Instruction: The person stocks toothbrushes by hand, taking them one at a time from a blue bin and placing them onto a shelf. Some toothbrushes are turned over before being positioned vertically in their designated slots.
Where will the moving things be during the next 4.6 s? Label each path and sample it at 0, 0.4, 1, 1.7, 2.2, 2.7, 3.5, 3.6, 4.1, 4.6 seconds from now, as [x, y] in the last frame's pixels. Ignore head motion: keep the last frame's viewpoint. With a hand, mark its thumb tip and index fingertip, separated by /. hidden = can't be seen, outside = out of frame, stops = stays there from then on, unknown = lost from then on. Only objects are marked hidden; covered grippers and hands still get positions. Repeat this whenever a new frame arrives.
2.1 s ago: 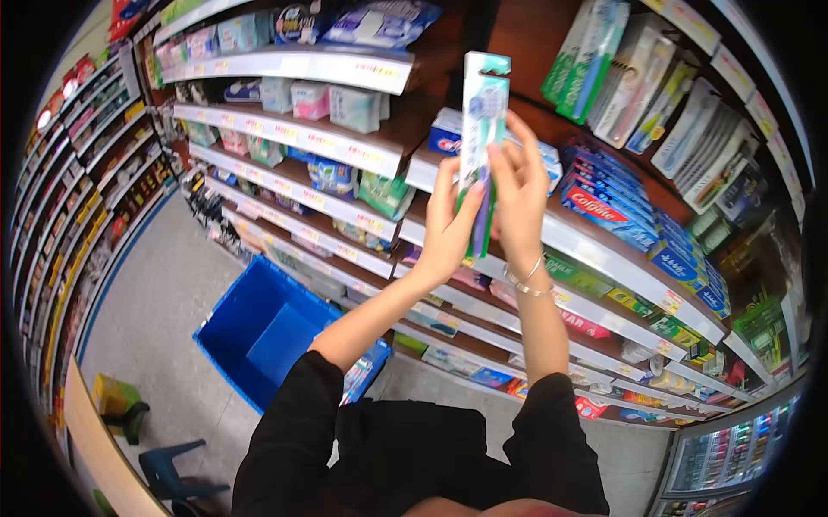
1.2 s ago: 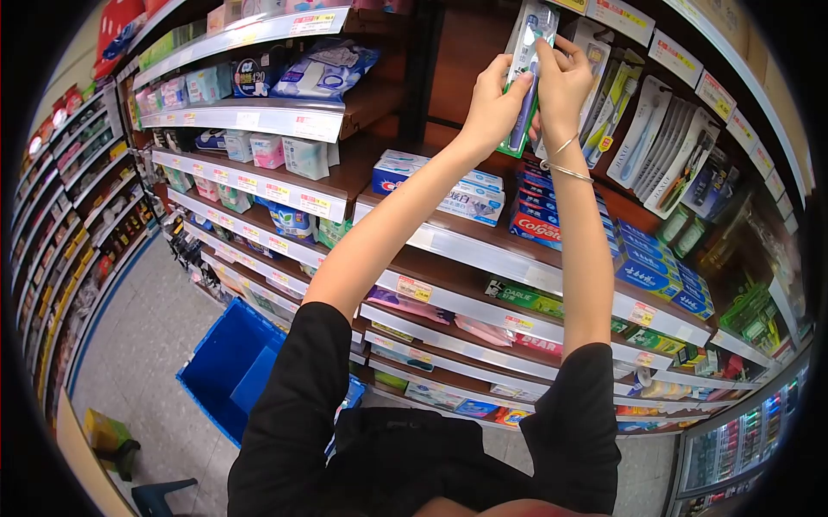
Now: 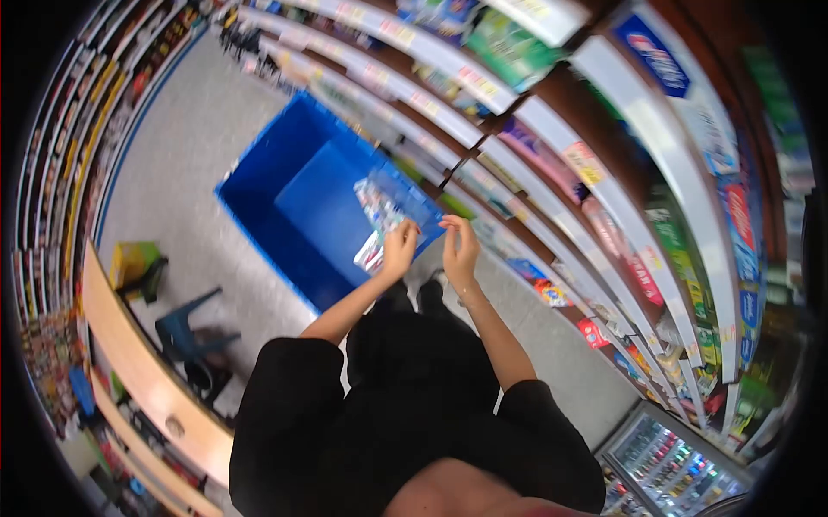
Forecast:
white and teal pack with red toothbrush: [374, 209] [374, 209] [373, 215] [353, 199] [657, 125] hidden hidden hidden hidden hidden
left hand: [414, 228]/[416, 233] [371, 239]/[367, 241] [380, 229]/[377, 231] [352, 239]/[354, 235] [602, 203]/[611, 183] unknown
right hand: [451, 227]/[448, 220] [389, 258]/[386, 257] [392, 264]/[388, 261] [394, 246]/[392, 233] [635, 208]/[650, 177] unknown

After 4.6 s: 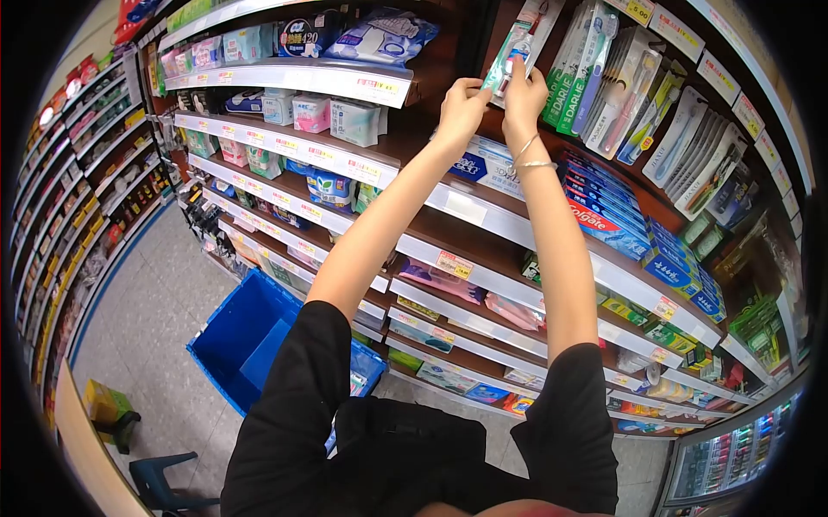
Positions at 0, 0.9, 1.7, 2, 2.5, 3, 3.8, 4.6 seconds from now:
white and teal pack with olive toothbrush: [336, 365] [336, 365] [336, 365] [335, 363] [324, 372] [339, 306] [533, 50] [537, 44]
left hand: [488, 88]/[484, 83] [346, 383]/[349, 390] [348, 380]/[349, 377] [349, 379]/[353, 376] [328, 381]/[331, 384] [348, 344]/[353, 344] [522, 99]/[513, 74] [515, 89]/[512, 65]
right hand: [518, 56]/[511, 65] [362, 314]/[355, 301] [362, 386]/[358, 384] [363, 384]/[358, 384] [361, 384]/[359, 384] [360, 340]/[357, 341] [536, 88]/[523, 88] [534, 79]/[521, 83]

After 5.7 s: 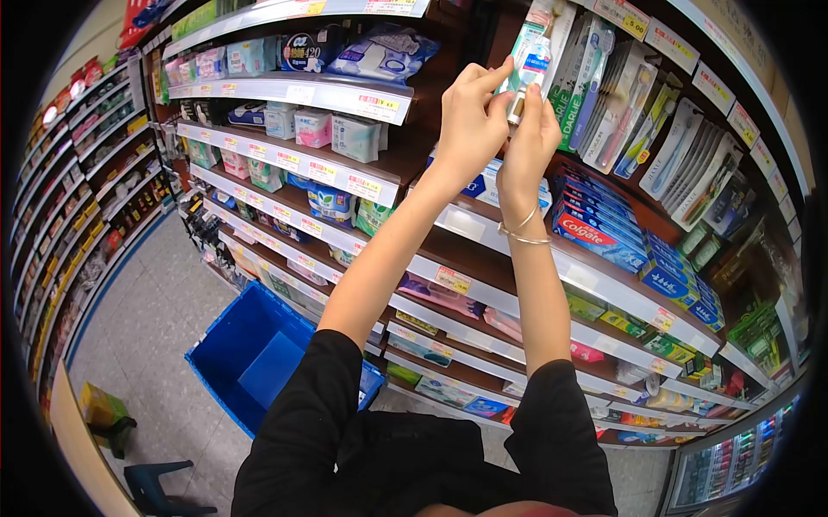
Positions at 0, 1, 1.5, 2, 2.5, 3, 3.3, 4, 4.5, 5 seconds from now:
white and teal pack with olive toothbrush: [534, 54] [517, 52] [528, 56] stops
blue and yellow pack with pink toothbrush: hidden hidden hidden hidden [342, 409] [342, 409] [341, 407] [314, 343] [443, 176] [503, 61]
left hand: [506, 96]/[514, 64] [498, 93]/[504, 64] [507, 137]/[500, 99] [341, 318]/[347, 326] [338, 426]/[334, 426] [349, 423]/[343, 420] [344, 424]/[339, 422] [323, 357]/[327, 342] [438, 254]/[444, 230] [516, 73]/[521, 55]
right hand: [538, 88]/[513, 93] [519, 80]/[506, 86] [515, 119]/[505, 115] [393, 320]/[382, 319] [362, 403]/[358, 401] [361, 405]/[360, 405] [361, 405]/[361, 405] [351, 385]/[347, 371] [434, 277]/[438, 256] [504, 101]/[493, 101]

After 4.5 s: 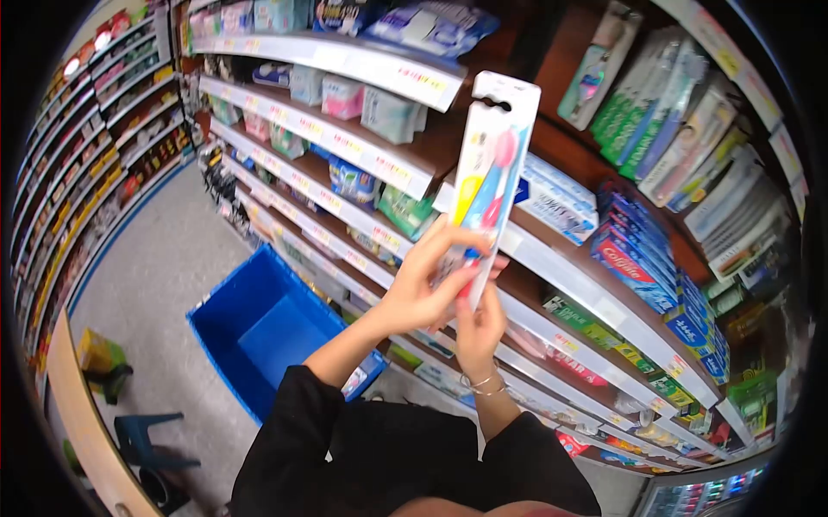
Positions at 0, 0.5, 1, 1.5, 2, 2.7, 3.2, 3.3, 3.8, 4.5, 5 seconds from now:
blue and yellow pack with pink toothbrush: [489, 184] [594, 65] [568, 37] [561, 37] stops
blue and yellow pack with pink toothbrush: hidden hidden hidden hidden hidden [339, 385] [339, 385] [339, 385] [338, 384] [330, 369] [437, 295]
left hand: [469, 274]/[480, 249] [597, 78]/[604, 57] [570, 70]/[572, 61] [544, 119]/[537, 99] [332, 324]/[334, 321] [342, 393]/[341, 393] [347, 401]/[345, 398] [345, 399]/[343, 396] [350, 398]/[347, 396] [320, 368]/[325, 375] [396, 292]/[401, 304]
right hand: [458, 295]/[467, 272] [577, 108]/[562, 104] [557, 67]/[544, 73] [537, 106]/[520, 99] [371, 351]/[364, 345] [358, 386]/[358, 385] [358, 388]/[358, 387] [358, 388]/[358, 387] [359, 387]/[358, 387] [363, 365]/[354, 363] [512, 477]/[529, 445]

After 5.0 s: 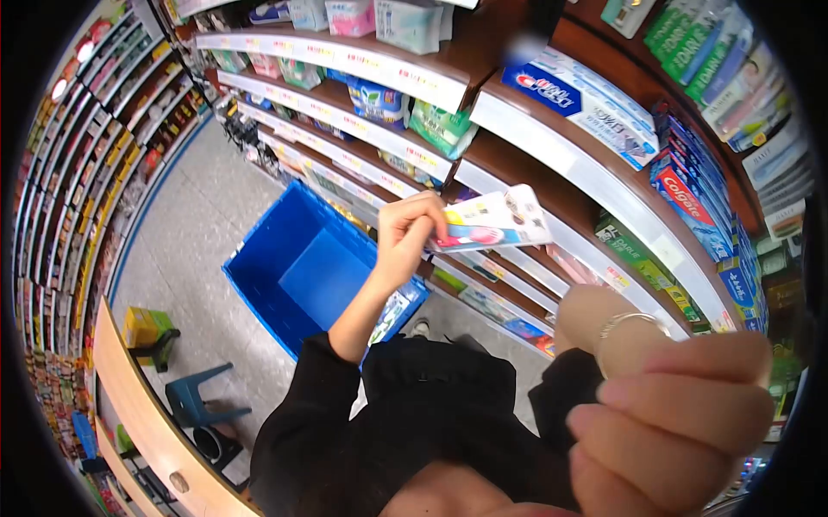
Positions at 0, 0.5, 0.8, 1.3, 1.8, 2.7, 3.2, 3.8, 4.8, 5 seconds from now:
blue and yellow pack with pink toothbrush: [481, 222] [667, 127] outside outside outside hidden hidden hidden hidden hidden
blue and yellow pack with purple toothbrush: hidden hidden hidden hidden hidden hidden [380, 314] [380, 314] [378, 310] [370, 298]
left hand: [433, 221]/[440, 235] [612, 136]/[630, 159] outside outside outside [399, 279]/[404, 271] [379, 331]/[376, 331] [382, 326]/[370, 317] [380, 325]/[380, 326] [373, 317]/[371, 314]
right hand: [561, 492]/[591, 462] outside/[659, 515] [684, 6]/outside outside outside [413, 271]/[408, 261] [398, 312]/[398, 311] stops

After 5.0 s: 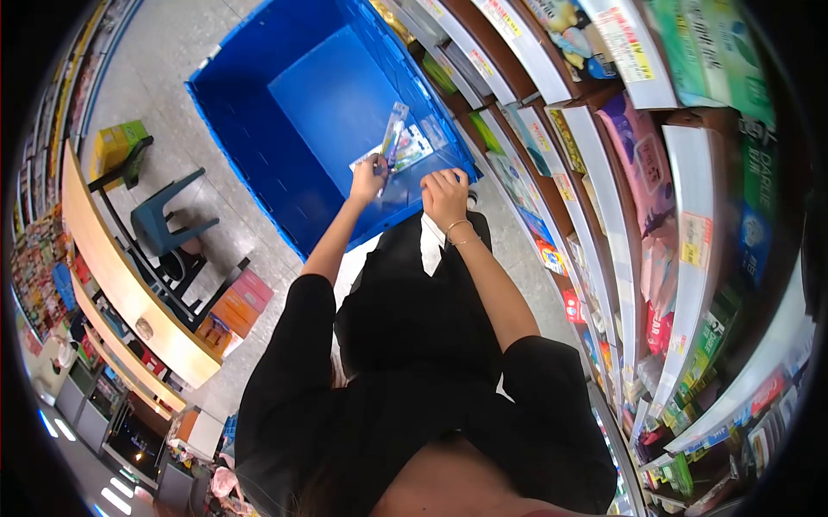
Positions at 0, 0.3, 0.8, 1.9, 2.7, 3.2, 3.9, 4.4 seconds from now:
blue and yellow pack with purple toothbrush: [389, 145] [395, 152] [730, 315] hidden hidden hidden hidden hidden
left hand: [385, 170]/[383, 165] [396, 173]/[383, 166] [623, 365]/[641, 371] unknown
right hand: [427, 187]/[427, 187] [418, 189]/[422, 164] [594, 354]/[685, 329] unknown

